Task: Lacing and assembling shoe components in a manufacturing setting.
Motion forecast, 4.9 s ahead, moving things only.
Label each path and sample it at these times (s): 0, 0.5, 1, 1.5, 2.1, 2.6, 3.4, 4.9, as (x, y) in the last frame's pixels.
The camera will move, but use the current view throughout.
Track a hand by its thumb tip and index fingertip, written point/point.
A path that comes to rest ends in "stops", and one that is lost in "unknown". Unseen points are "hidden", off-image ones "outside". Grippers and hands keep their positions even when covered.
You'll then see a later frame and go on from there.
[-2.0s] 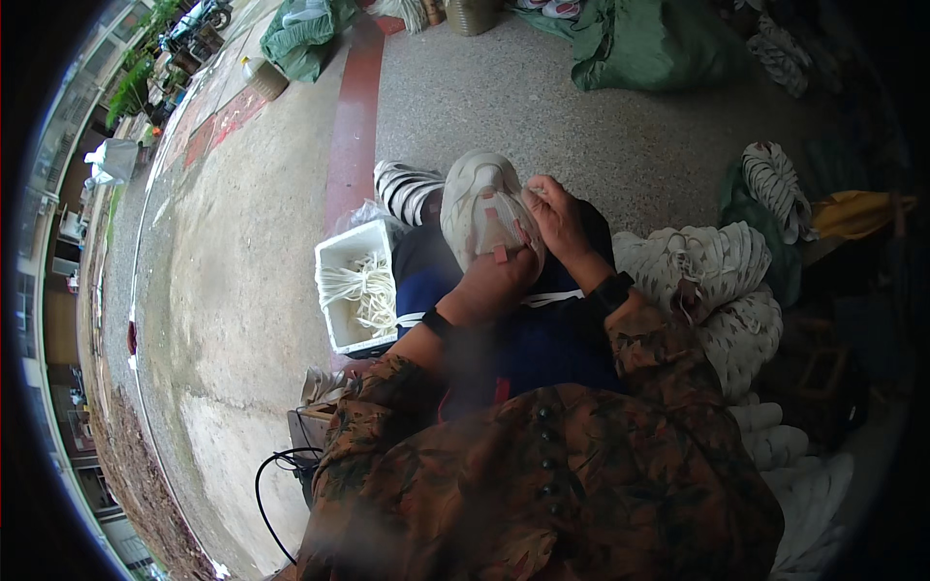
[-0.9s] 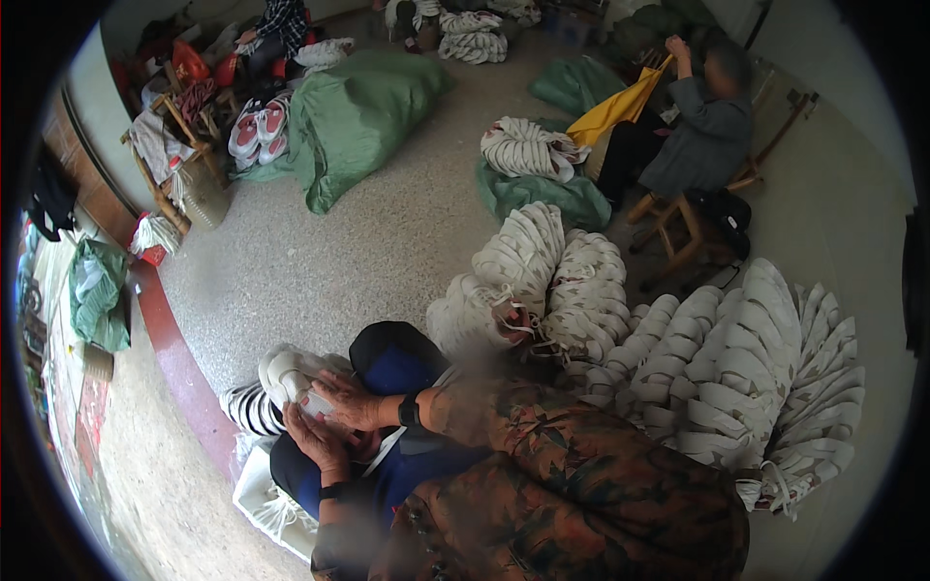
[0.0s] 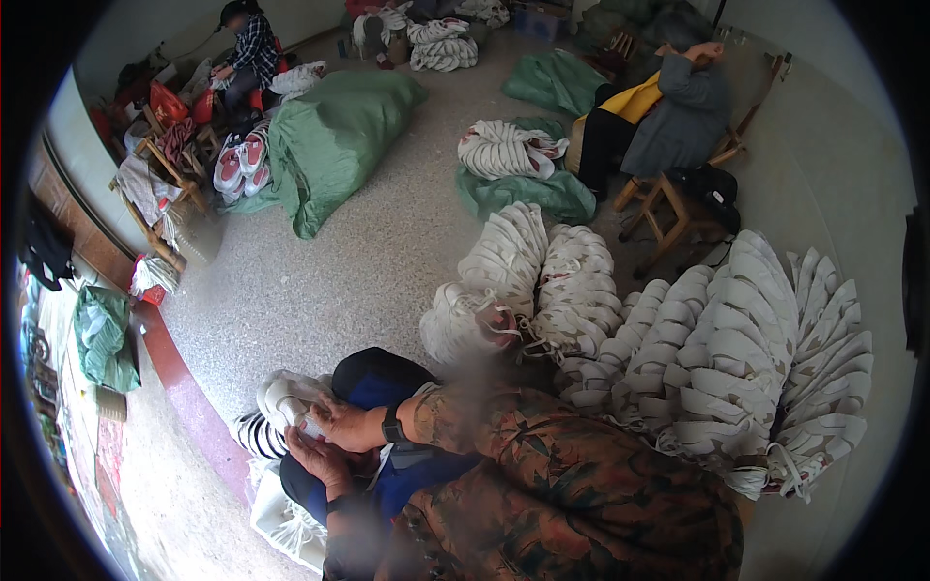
flat white shoelace: (385, 455) (385, 455) (372, 475) (358, 468) (327, 451) (319, 455) (388, 396) (373, 430)
left hand: (305, 436)/(293, 428) (304, 438)/(293, 430) (305, 438)/(294, 430) (296, 451)/(287, 444) (330, 459)/(339, 461) (312, 468)/(320, 472) (323, 464)/(333, 478) (316, 476)/(325, 484)
right hand: (326, 441)/(313, 407) (334, 442)/(314, 410) (387, 469)/(382, 461) (364, 459)/(363, 455) (333, 444)/(335, 439) (329, 455)/(332, 447) (474, 304)/(481, 303) (379, 381)/(390, 377)

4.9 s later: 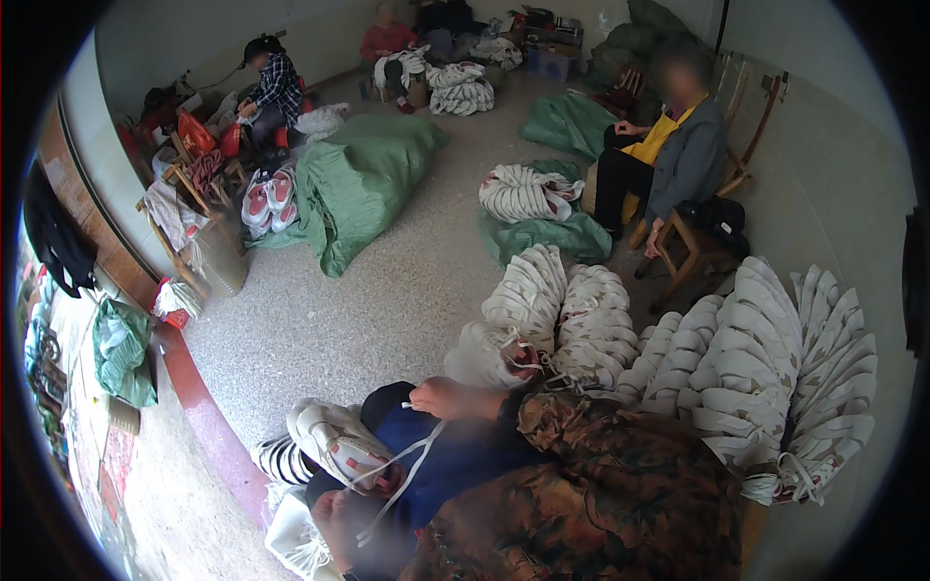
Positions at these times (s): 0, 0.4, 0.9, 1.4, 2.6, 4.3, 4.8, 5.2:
flat white shoelace: (408, 450) (362, 466) (343, 469) (351, 473) (357, 486) (341, 462) stops
left hand: (346, 495)/(354, 503) (306, 487)/(289, 477) (357, 477)/(343, 460) (344, 477)/(346, 481) (329, 460)/(329, 463) (331, 459)/(332, 462) (324, 450)/(324, 458) (329, 450)/(329, 457)
right hand: (412, 408)/(423, 405) (365, 453)/(372, 444) (369, 485)/(370, 480) (357, 450)/(360, 449) (347, 457)/(340, 449) (334, 446)/(337, 434) (334, 451)/(329, 440) (331, 446)/(327, 440)

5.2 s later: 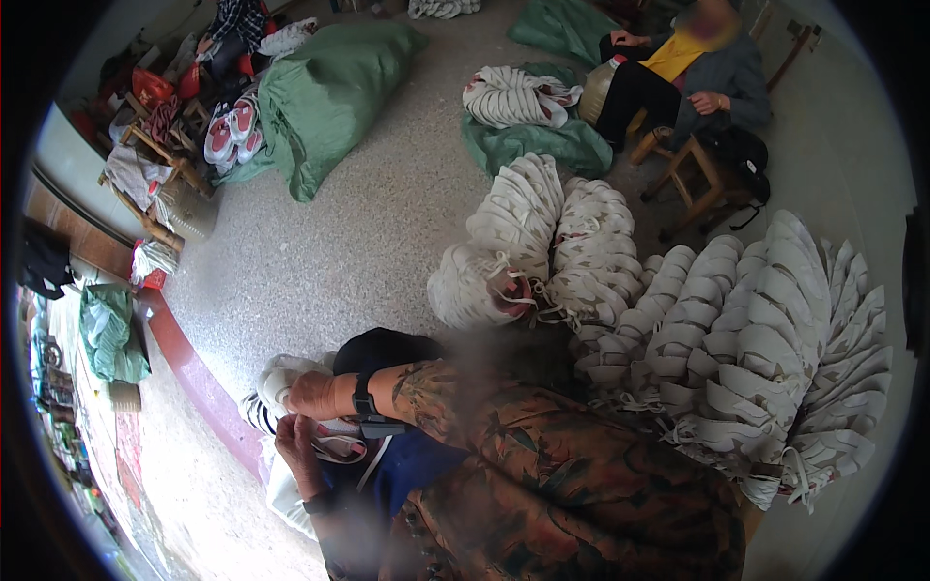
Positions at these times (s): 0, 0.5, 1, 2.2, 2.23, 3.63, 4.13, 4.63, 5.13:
white shoe upper with pink tabs: (305, 402) (312, 400) (313, 416) (313, 410) (315, 408) (310, 418) (314, 414) (300, 443) (300, 443)
flat white shoelace: (312, 431) (319, 433) (328, 432) (333, 428) (334, 426) (306, 401) (307, 410) (301, 417) (299, 423)
left hand: (302, 416)/(303, 422) (301, 409)/(301, 412) (310, 418)/(304, 416) (310, 409)/(308, 409) (310, 408)/(309, 408) (325, 439)/(308, 430) (349, 432)/(347, 440) (300, 465)/(310, 460) (250, 539)/(256, 536)
right hand: (304, 409)/(299, 403) (301, 405)/(305, 401) (309, 407)/(309, 404) (314, 404)/(307, 397) (313, 403)/(307, 397) (325, 327)/(325, 325) (325, 368)/(329, 361) (330, 359)/(335, 355) (405, 227)/(405, 224)

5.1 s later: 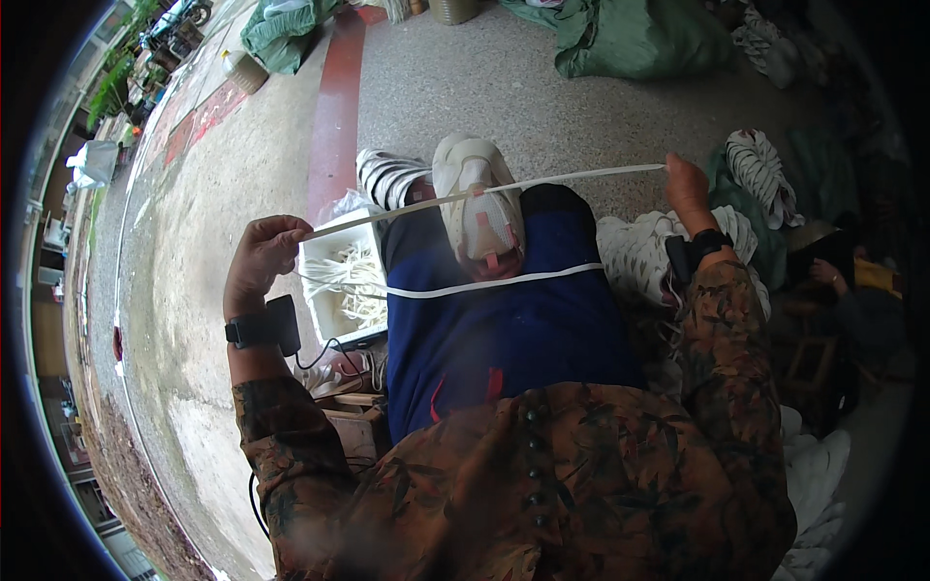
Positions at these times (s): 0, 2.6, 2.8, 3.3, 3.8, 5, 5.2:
flat white shoelace: (480, 192) (457, 205) (465, 198) (469, 198) (477, 197) stops
left hand: (306, 230)/(312, 233) (456, 227)/(458, 237) (469, 212)/(473, 225) (458, 199)/(454, 199) (461, 222)/(455, 224) (488, 213)/(486, 199) (499, 215)/(498, 205)
right hand: (674, 168)/(675, 167) (505, 186)/(503, 173) (509, 184)/(511, 176) (504, 185)/(510, 184) (506, 184)/(515, 186) (499, 193)/(504, 189) (501, 207)/(499, 191)

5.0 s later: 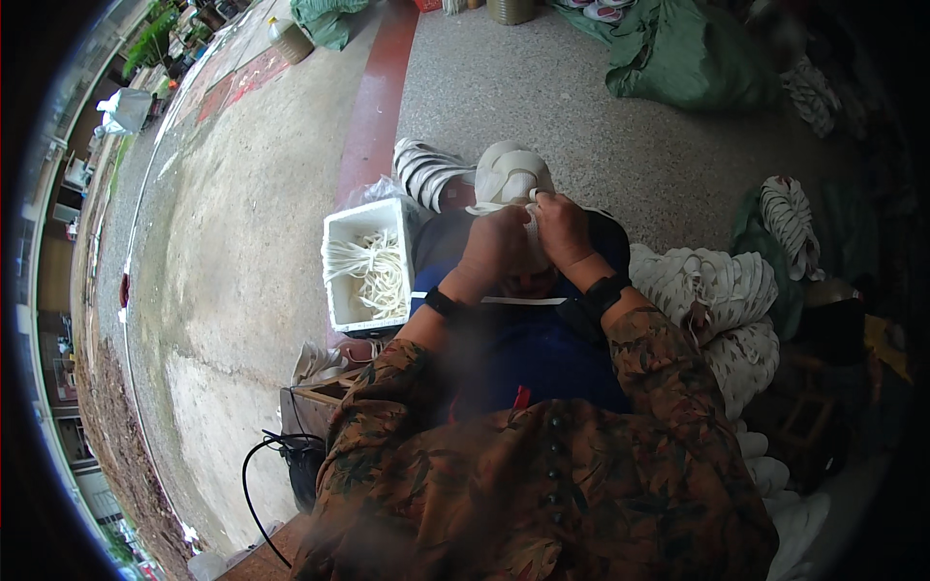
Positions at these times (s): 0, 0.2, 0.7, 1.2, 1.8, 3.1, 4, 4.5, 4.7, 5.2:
flat white shoelace: (511, 206) (512, 206) (517, 204) (508, 216) (520, 206) (511, 211) hidden hidden (504, 208) (548, 202)
left hand: (523, 229)/(523, 214) (533, 233)/(533, 222) (539, 232)/(536, 230) (514, 255)/(501, 257) (430, 235)/(418, 244) (507, 211)/(496, 212) (517, 224)/(507, 225) (505, 233)/(501, 226) (507, 231)/(503, 223) (498, 214)/(490, 214)
right hand: (535, 210)/(541, 207) (536, 224)/(536, 207) (548, 218)/(541, 216) (527, 208)/(535, 211) (502, 229)/(508, 229) (513, 229)/(514, 218) (512, 209)/(513, 206) (505, 223)/(505, 215) (503, 226)/(504, 219) (638, 199)/(638, 208)

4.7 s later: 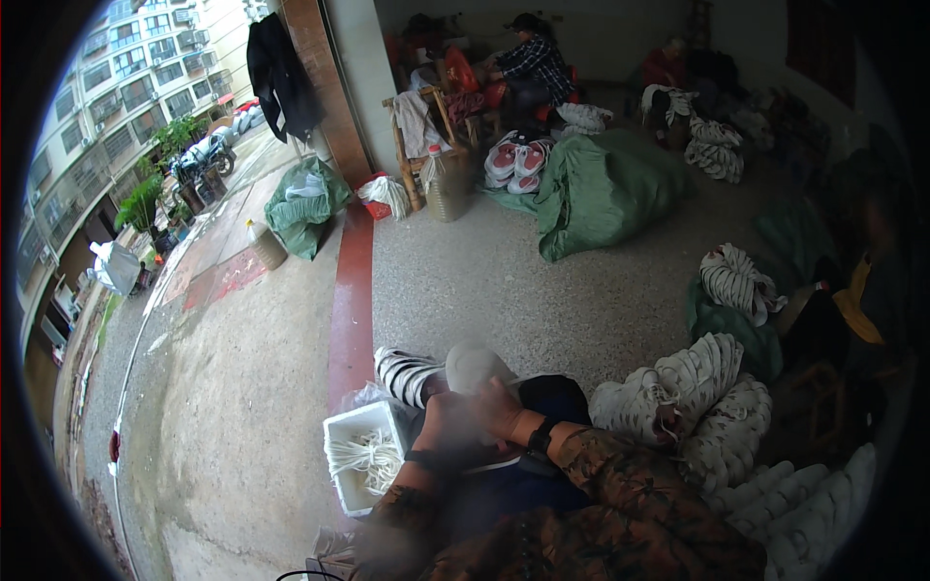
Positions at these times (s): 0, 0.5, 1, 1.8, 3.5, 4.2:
flat white shoelace: (471, 395) (495, 383) (486, 394) (482, 389) (503, 385) (491, 387)
right hand: (475, 409)/(474, 404) (536, 366)/(538, 371) (528, 364)/(525, 367) (489, 381)/(485, 381) (460, 388)/(456, 384) (476, 410)/(472, 415)

